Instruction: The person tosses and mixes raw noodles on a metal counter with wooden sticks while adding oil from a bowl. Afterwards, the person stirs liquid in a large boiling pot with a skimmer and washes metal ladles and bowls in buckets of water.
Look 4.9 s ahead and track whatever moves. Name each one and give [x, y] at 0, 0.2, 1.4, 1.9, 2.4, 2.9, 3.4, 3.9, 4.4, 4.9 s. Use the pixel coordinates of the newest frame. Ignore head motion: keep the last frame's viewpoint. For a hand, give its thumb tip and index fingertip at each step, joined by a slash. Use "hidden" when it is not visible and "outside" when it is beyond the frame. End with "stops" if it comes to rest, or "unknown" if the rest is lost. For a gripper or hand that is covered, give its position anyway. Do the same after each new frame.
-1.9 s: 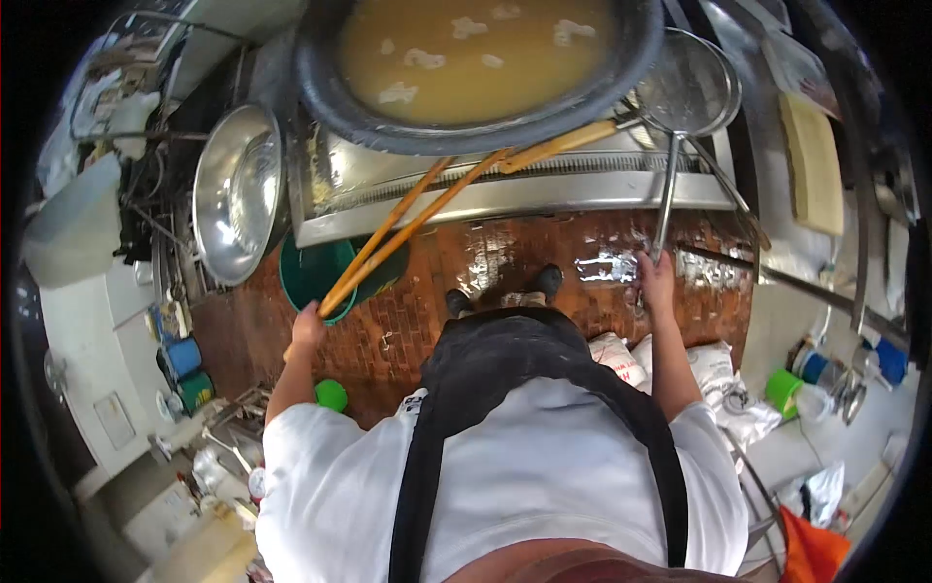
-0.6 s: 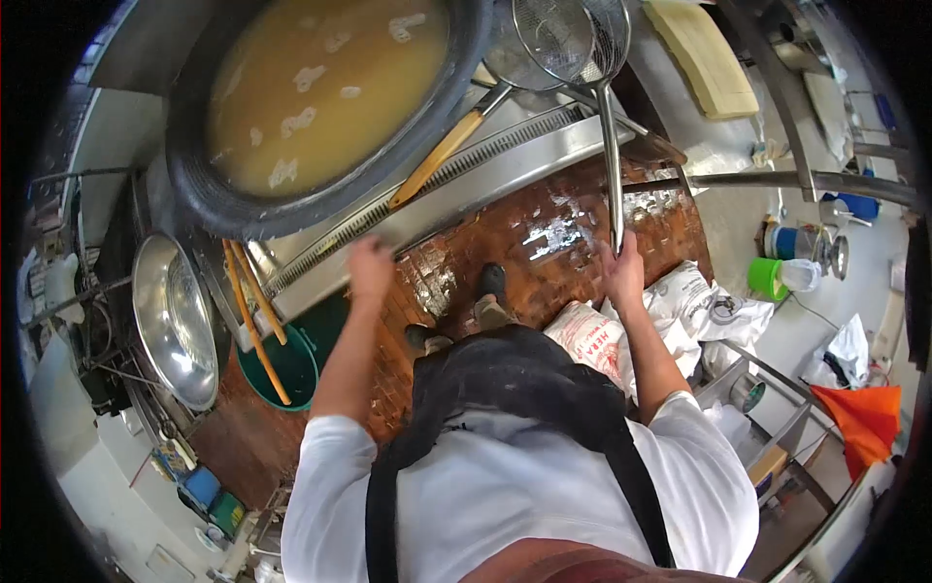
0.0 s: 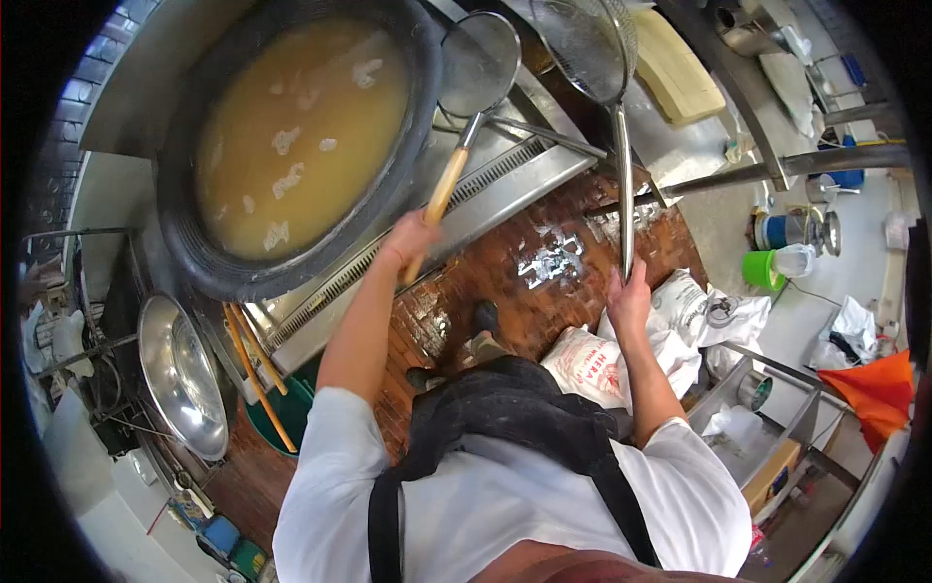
mesh skimmer with wooden handle: [470, 131] [495, 126] [303, 166] [283, 204] [225, 310] [217, 329] [227, 336] [205, 384] [228, 480] [227, 466]
all-metal wire skimmer: [619, 117] [628, 106] [534, 124] [534, 124] [498, 150] [509, 104] [521, 102] [529, 110] stops
long metal ladle: [527, 128] [527, 128] [533, 138] [519, 148] stops
left hand: [442, 234]/[433, 224] [473, 258]/[461, 255] [374, 320]/[352, 328] [351, 354]/[335, 362] [308, 417]/[299, 418] [309, 421]/[303, 429] [317, 427]/[311, 434] [290, 468]/[287, 475] [298, 522]/[299, 532] [291, 518]/[293, 526]
right hand: [614, 269]/[628, 263] [616, 251]/[628, 247] [590, 193]/[604, 187] [559, 203]/[587, 176] [513, 275]/[527, 242] [522, 220]/[535, 187] [531, 227]/[549, 185] [353, 321]/[340, 301] [267, 377]/[257, 356] [264, 414]/[271, 416]

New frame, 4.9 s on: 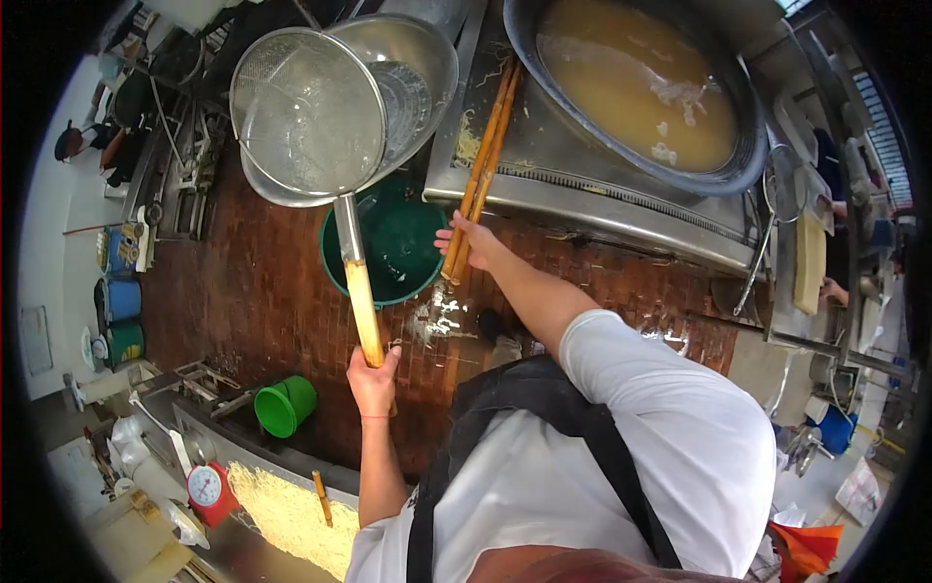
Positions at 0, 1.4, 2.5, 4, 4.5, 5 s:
mesh skimmer with wooden handle: [347, 216] [595, 133] [568, 154] [626, 83] [765, 109] [684, 55]
pair of long wooden sticks: [482, 172] [756, 256] [761, 243] stops
left hand: [396, 348]/[379, 361] [589, 284]/[568, 287] [565, 298]/[545, 302] [457, 192]/[414, 170] [448, 269]/[412, 269] [479, 286]/[435, 288]
right hand: [455, 213]/[447, 224] [742, 336]/[755, 318] [750, 278]/[764, 267] [646, 210]/[657, 193] [759, 141]/[762, 141] [690, 90]/[691, 93]

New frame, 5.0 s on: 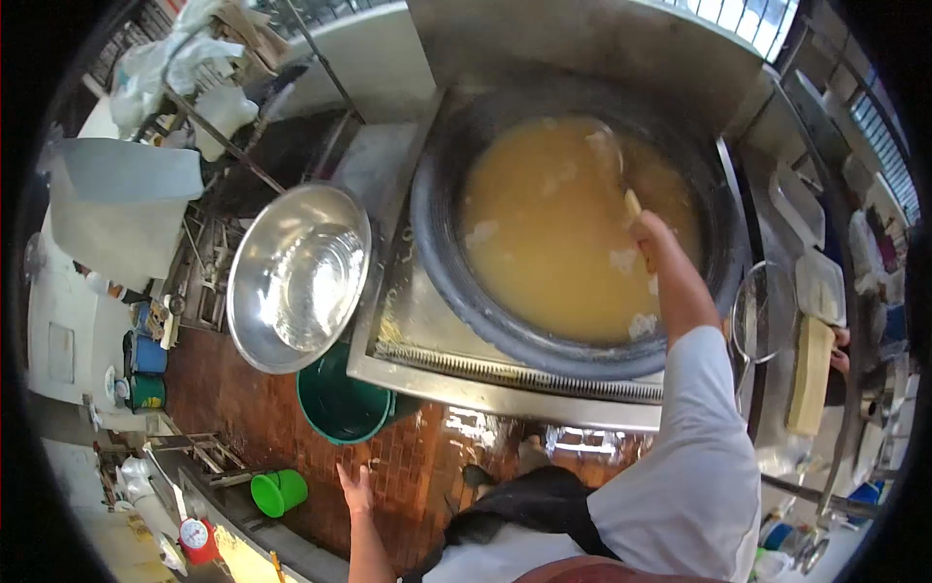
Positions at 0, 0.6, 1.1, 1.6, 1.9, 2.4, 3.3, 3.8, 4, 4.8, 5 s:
mesh skimmer with wooden handle: [623, 187] [544, 298] [468, 374] [455, 354] [485, 316] [715, 203] [576, 336] [513, 379] [483, 390] [490, 333] [638, 262]
left hand: [364, 468]/[336, 461] [362, 454]/[341, 444] [349, 469]/[330, 458] [347, 470]/[323, 453] [360, 451]/[337, 434] [372, 443]/[349, 429] [361, 460]/[342, 443] [350, 470]/[331, 451] [342, 473]/[323, 456] [352, 469]/[333, 451] [361, 458]/[343, 442]
right hand: [631, 233]/[633, 236] [556, 356]/[561, 362] [492, 465]/[505, 454] [518, 443]/[517, 426] [537, 419]/[546, 400] [719, 260]/[725, 257] [589, 391]/[594, 397] [526, 447]/[533, 442] [504, 470]/[513, 459] [536, 438]/[548, 412] [626, 380]/[645, 356]

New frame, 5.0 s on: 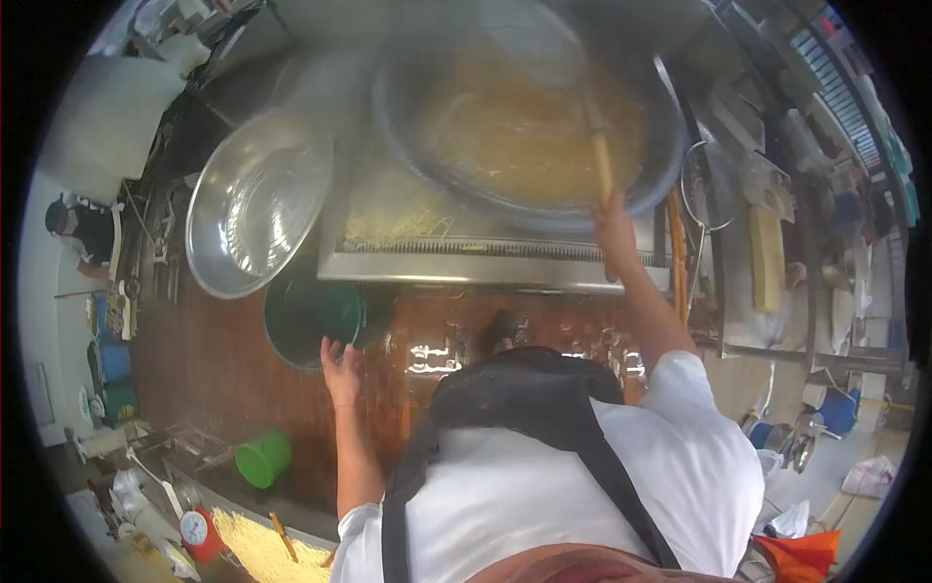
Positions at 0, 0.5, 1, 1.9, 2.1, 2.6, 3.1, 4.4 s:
mesh skimmer with wooden handle: [590, 105] [631, 98] [539, 92] [463, 233] [448, 236] [444, 233] [568, 162] [433, 233]
left hand: [347, 347]/[325, 338] [367, 353]/[343, 349] [372, 360]/[349, 355] [340, 400]/[320, 387] [341, 405]/[321, 391] [355, 392]/[333, 378] stops
right hand: [598, 209]/[610, 186] [627, 135]/[635, 135] [557, 129]/[561, 129] [486, 316]/[491, 308] [496, 332]/[501, 314] [509, 314]/[510, 292] [582, 242]/[592, 228] [500, 305]/[497, 284]

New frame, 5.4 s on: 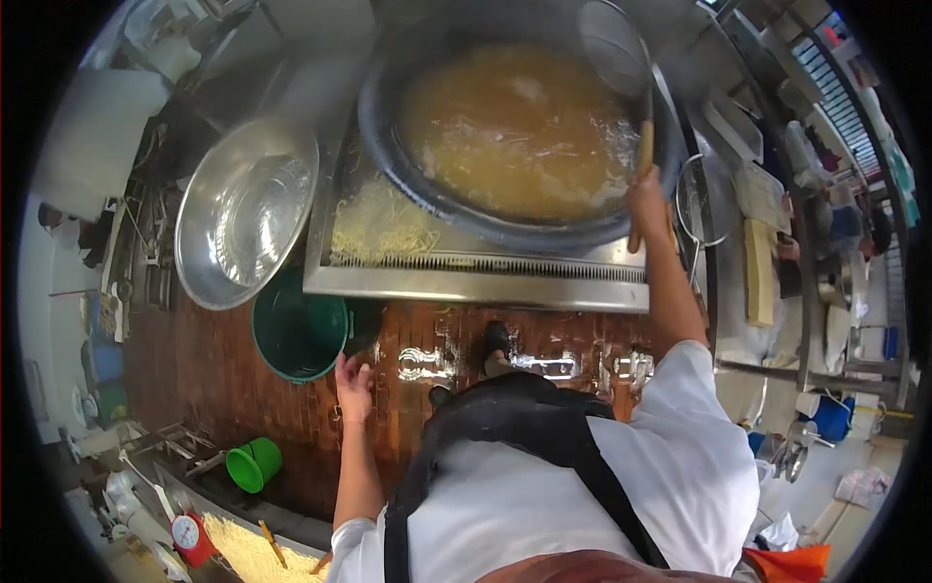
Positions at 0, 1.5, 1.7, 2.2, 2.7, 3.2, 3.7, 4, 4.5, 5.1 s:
mesh skimmer with wooden handle: [648, 105] [490, 229] [464, 249] [409, 256] [528, 136] [646, 110] [584, 182] [559, 223] [449, 262] [417, 252]
left hand: [364, 367]/[342, 353] [357, 388]/[332, 369] [351, 412]/[326, 393] [348, 423]/[323, 406] [374, 390]/[346, 373] [390, 377]/[361, 364] [389, 374]/[363, 358] [380, 388]/[354, 369] [339, 418]/[313, 400] [347, 415]/[324, 396]
right hand: [635, 179]/[647, 171] [509, 301]/[514, 299] [485, 345]/[497, 331] [472, 348]/[473, 322] [552, 252]/[564, 228] [658, 152]/[660, 153] [600, 232]/[604, 236] [574, 276]/[580, 281] [482, 349]/[489, 338] [480, 333]/[478, 305]

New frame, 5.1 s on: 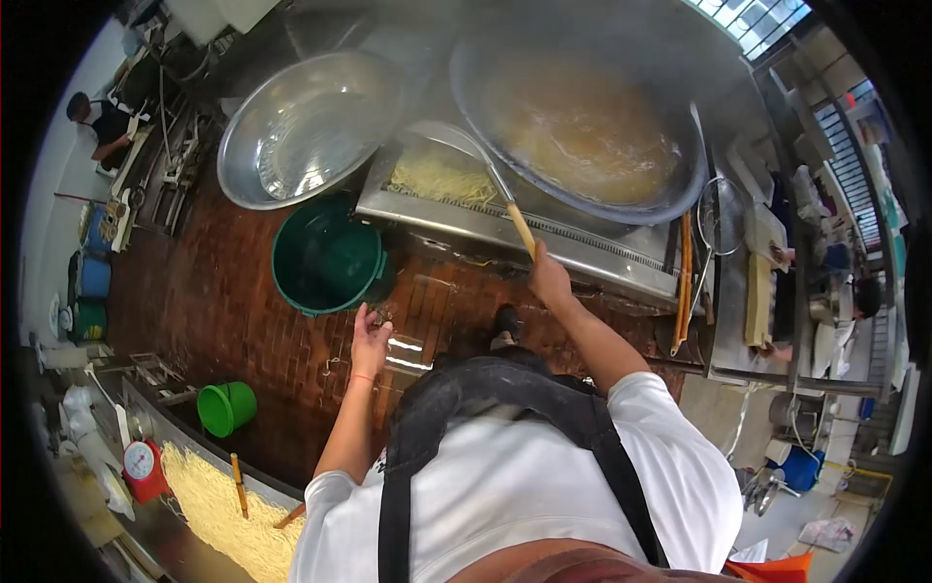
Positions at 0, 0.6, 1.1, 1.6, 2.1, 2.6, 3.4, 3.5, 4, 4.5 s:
mesh skimmer with wooden handle: [498, 182] [699, 115] [632, 95] [585, 126] [575, 168] [495, 183] [705, 229] [714, 243] [723, 257] [723, 259]
left hand: [388, 325]/[364, 306] [414, 264]/[385, 253] [431, 289]/[400, 277] [420, 299]/[390, 286] [391, 313]/[365, 293] [377, 339]/[352, 318] [494, 331]/[468, 309] [518, 326]/[492, 302] [559, 310]/[536, 282] [567, 312]/[543, 284]
right hand: [538, 266]/[542, 240] [689, 168]/[696, 163] [635, 119]/[635, 125] [608, 172]/[610, 175] [589, 237]/[590, 236] [529, 272]/[535, 258] [693, 303]/[702, 294] [700, 309]/[708, 304] [698, 304]/[710, 303] [693, 309]/[713, 300]

